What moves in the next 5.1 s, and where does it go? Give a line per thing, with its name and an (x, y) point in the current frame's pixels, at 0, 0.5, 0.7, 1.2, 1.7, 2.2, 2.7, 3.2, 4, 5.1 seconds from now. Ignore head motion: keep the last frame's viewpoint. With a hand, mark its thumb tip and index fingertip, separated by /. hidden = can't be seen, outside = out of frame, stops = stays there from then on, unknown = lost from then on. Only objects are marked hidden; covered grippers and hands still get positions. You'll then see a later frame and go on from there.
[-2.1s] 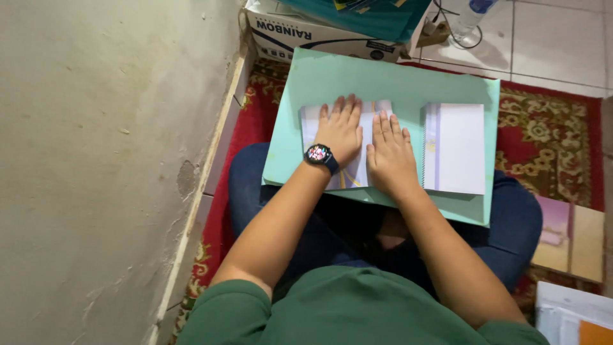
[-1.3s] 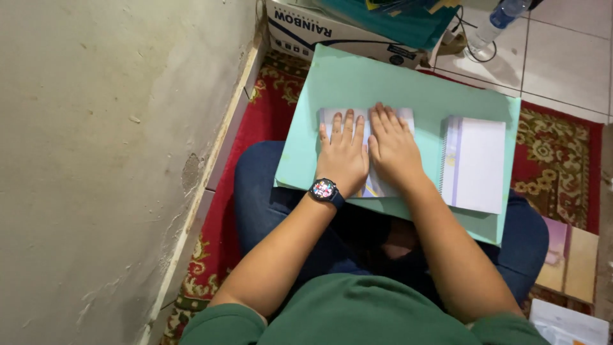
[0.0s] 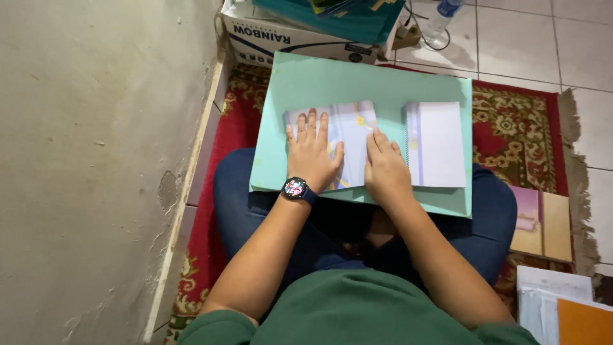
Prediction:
lavender folded card with gold ornament: (437, 145) (427, 143) (427, 141) (439, 121) (343, 138) (341, 140) (341, 143) stops
left hand: (341, 144)/(324, 114) (338, 145)/(320, 116) (336, 147)/(319, 117) (309, 135)/(309, 119) (296, 137)/(287, 116) (300, 147)/(292, 121) (298, 143)/(290, 120) (298, 142)/(292, 118) (306, 147)/(297, 120) (316, 145)/(300, 125)
right hand: (369, 158)/(370, 135) (404, 171)/(447, 149) (425, 171)/(447, 152) (474, 149)/(476, 133) (378, 161)/(400, 125) (371, 166)/(396, 128) (358, 188)/(368, 146) (354, 185)/(367, 144) (351, 187)/(365, 148) (348, 129)/(345, 104)

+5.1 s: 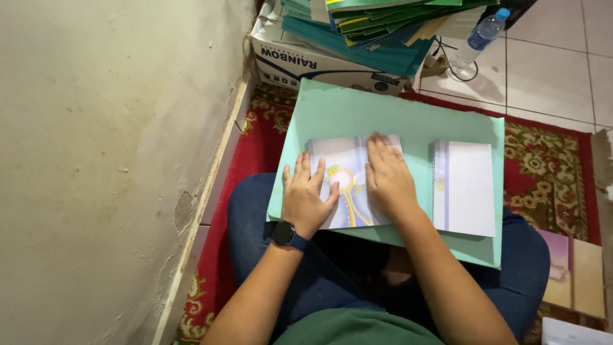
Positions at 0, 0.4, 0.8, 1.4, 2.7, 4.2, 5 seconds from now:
left hand: (337, 183)/(322, 160) (365, 194)/(363, 165) (365, 185)/(354, 154) (353, 182)/(349, 153) (354, 184)/(350, 156) (364, 196)/(357, 166) (361, 193)/(354, 164)
right hand: (370, 168)/(370, 142) (382, 171)/(388, 143) (383, 173)/(390, 146) (367, 188)/(361, 161) (365, 201)/(362, 168) (384, 178)/(397, 151) (368, 198)/(364, 167)

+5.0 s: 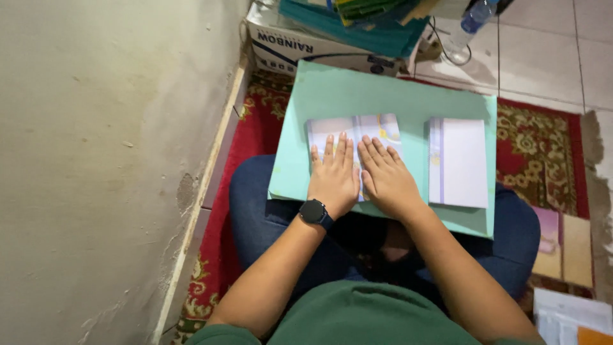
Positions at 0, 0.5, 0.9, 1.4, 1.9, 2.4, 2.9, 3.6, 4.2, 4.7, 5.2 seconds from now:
lavender folded card with gold ornament: (458, 162) (458, 162) (458, 162) (458, 162) (458, 162) (458, 162) (449, 164) (476, 117) (364, 151) stops
left hand: (357, 169)/(350, 141) (354, 170)/(350, 139) (356, 167)/(347, 138) (353, 169)/(348, 138) (369, 140)/(360, 112) (370, 178)/(364, 147) (368, 180)/(363, 148) (324, 155)/(320, 130) (325, 161)/(313, 132) stops
right hand: (363, 174)/(360, 144) (356, 143)/(354, 112) (366, 177)/(358, 145) (368, 157)/(375, 127) (377, 168)/(385, 136) (393, 171)/(396, 149) (423, 184)/(464, 165) (534, 158)/(519, 152) (403, 169)/(412, 149) stops

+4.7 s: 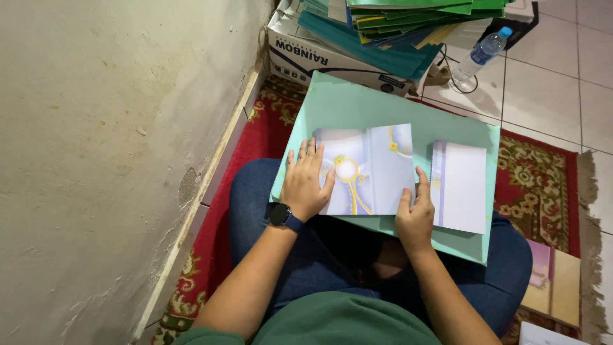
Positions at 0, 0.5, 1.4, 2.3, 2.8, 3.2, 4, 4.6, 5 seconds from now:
left hand: (332, 171)/(321, 144) (333, 170)/(321, 144) (333, 170)/(322, 143) (333, 171)/(321, 144) (336, 173)/(313, 137) (336, 173)/(322, 143) (336, 175)/(325, 148) (353, 179)/(345, 152) (350, 181)/(345, 151)
right hand: (407, 192)/(418, 167) (406, 191)/(414, 167) (407, 191)/(416, 167) (408, 192)/(413, 170) (407, 192)/(413, 169) (407, 192)/(413, 168) (359, 172)/(359, 147) (357, 174)/(360, 146) (355, 169)/(361, 139)

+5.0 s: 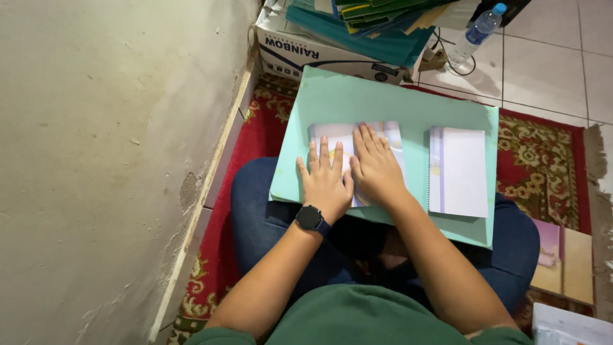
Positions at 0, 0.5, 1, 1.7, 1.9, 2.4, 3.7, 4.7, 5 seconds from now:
left hand: (348, 173)/(340, 144) (347, 175)/(340, 146) (351, 171)/(340, 146) (361, 146)/(354, 122) (354, 147)/(353, 127) (352, 147)/(355, 125) (358, 170)/(352, 143) stops
right hand: (352, 160)/(355, 130) (351, 146)/(355, 120) (381, 162)/(391, 139) (364, 207)/(366, 170) (371, 219)/(367, 181) (373, 163)/(376, 136) (366, 174)/(367, 147) (358, 152)/(358, 124) (364, 174)/(364, 146)

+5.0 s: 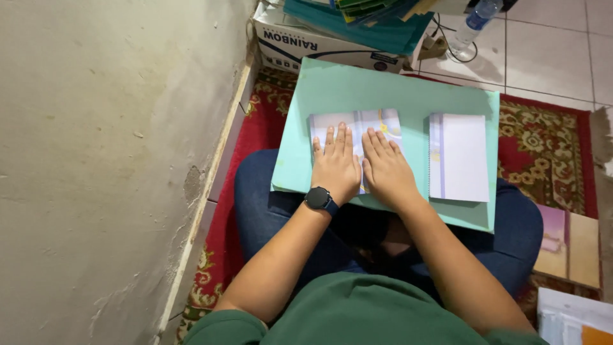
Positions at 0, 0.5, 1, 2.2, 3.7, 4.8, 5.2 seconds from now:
lavender folded card with gold ornament: (458, 157) (458, 157) (458, 157) (458, 157) (464, 141) (365, 147) (363, 148)
left hand: (354, 158)/(348, 130) (357, 163)/(356, 135) (368, 147)/(356, 116) (370, 182)/(368, 153) (335, 155)/(334, 132) (328, 157)/(320, 132) (328, 158)/(319, 132)
right hand: (364, 162)/(363, 134) (380, 138)/(389, 115) (379, 150)/(394, 125) (380, 151)/(394, 126) (503, 157)/(495, 168) (411, 164)/(414, 138) (409, 166)/(412, 140)

